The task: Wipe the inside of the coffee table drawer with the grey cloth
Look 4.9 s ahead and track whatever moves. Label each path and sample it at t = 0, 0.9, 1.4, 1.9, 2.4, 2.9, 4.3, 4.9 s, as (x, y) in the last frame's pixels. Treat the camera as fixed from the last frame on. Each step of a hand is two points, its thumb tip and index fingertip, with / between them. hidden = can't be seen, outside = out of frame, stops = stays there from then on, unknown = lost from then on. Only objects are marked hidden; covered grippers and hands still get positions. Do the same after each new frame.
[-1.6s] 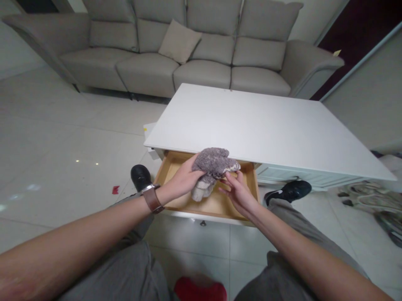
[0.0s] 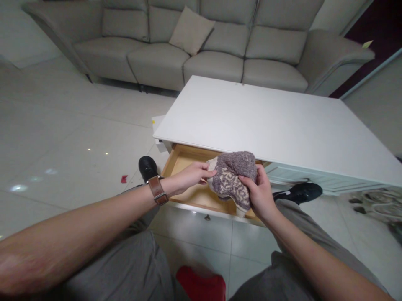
grey patterned cloth: (234, 176) (221, 179) (223, 185) (219, 193) (235, 187) (236, 195) (237, 200) (219, 201)
left hand: (220, 174)/(217, 178) (220, 175)/(221, 167) (226, 186)/(228, 183) (229, 187)/(231, 183) (234, 194)/(246, 175) (229, 191)/(230, 173) (223, 192)/(233, 166) (222, 201)/(230, 186)
right hand: (239, 176)/(246, 170) (239, 176)/(251, 167) (230, 184)/(231, 183) (223, 189)/(226, 184) (229, 189)/(237, 168) (241, 181)/(246, 170) (240, 183)/(249, 178) (231, 200)/(233, 174)

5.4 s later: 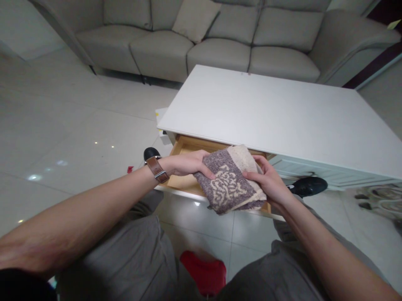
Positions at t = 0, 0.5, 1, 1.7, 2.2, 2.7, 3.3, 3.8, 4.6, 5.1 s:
grey patterned cloth: (231, 180) (222, 174) (224, 173) (220, 167) (222, 166) (228, 166) (234, 166) (237, 172) (225, 177) (195, 155)
left hand: (217, 181)/(221, 171) (223, 162)/(227, 165) (230, 178)/(230, 167) (217, 157)/(220, 155) (229, 170)/(225, 149) (220, 158)/(224, 145) (227, 175)/(228, 157) (235, 197)/(239, 169) (193, 200)/(198, 200) (190, 199)/(194, 198)
right hand: (241, 172)/(247, 158) (223, 195)/(222, 165) (228, 182)/(226, 162) (231, 181)/(226, 164) (225, 191)/(219, 166) (241, 168)/(246, 152) (241, 167)/(247, 155) (233, 173)/(232, 163) (228, 192)/(218, 176) (192, 157)/(192, 147)

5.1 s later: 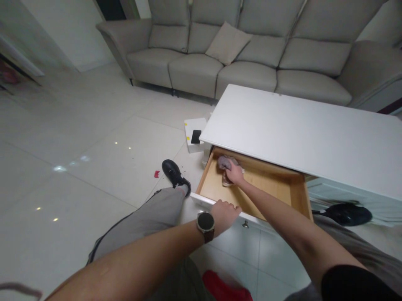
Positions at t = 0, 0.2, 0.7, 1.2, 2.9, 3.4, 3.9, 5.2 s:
grey patterned cloth: (229, 168) (213, 162) (217, 161) (264, 169) (251, 169) (250, 170) (298, 222) hidden
left hand: (234, 213)/(235, 213) (235, 214)/(235, 214) (235, 214)/(236, 214) (234, 213)/(235, 211) (232, 214)/(235, 213) (231, 214)/(235, 214) (231, 212)/(235, 214) (236, 232)/(238, 231)
right hand: (226, 170)/(225, 159) (213, 168)/(211, 154) (220, 169)/(209, 159) (265, 177)/(258, 178) (238, 166)/(240, 161) (246, 173)/(241, 171) (286, 204)/(287, 201) unknown

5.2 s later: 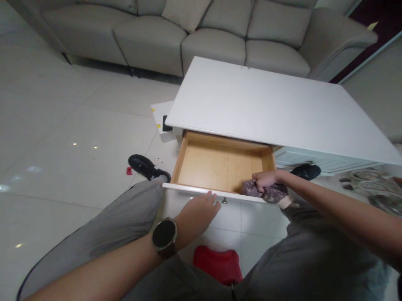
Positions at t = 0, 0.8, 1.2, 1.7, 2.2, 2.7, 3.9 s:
grey patterned cloth: hidden (212, 172) (202, 151) (197, 159) (204, 159) (251, 160) (202, 153)
left hand: (212, 210)/(215, 209) (214, 214)/(216, 208) (215, 214)/(217, 208) (215, 212)/(218, 205) (208, 192)/(211, 192) (204, 192)/(206, 196) (205, 191)/(206, 195)

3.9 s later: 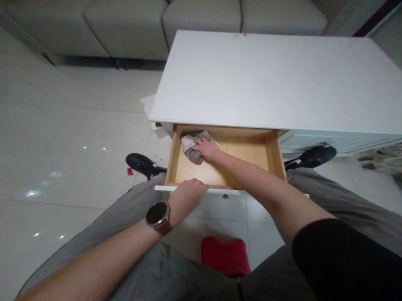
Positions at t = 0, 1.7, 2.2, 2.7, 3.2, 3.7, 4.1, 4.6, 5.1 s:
grey patterned cloth: (197, 146) (287, 131) (241, 163) (229, 162) (221, 161) (242, 153) (269, 154) (271, 148) (279, 162)
left hand: (200, 190)/(202, 194) (206, 194)/(209, 186) (247, 161)/(241, 149) unknown
right hand: (199, 153)/(193, 151) (298, 128)/(286, 120) (256, 158)/(246, 150) (256, 205)/(248, 194) (258, 213)/(247, 200) (260, 215)/(247, 202) (256, 209)/(249, 204) (255, 211)/(248, 205) (253, 208)/(247, 205)

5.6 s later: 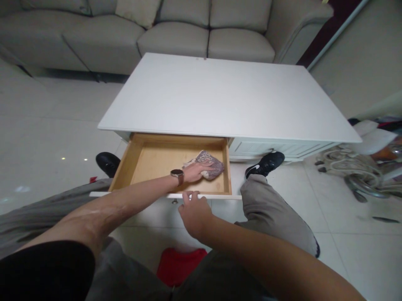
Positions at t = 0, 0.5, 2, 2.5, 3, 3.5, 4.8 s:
grey patterned cloth: (206, 166) (216, 178) hidden (140, 148) (159, 143) (210, 145) (153, 144)
left hand: (202, 174)/(217, 170) (214, 186)/(225, 183) unknown

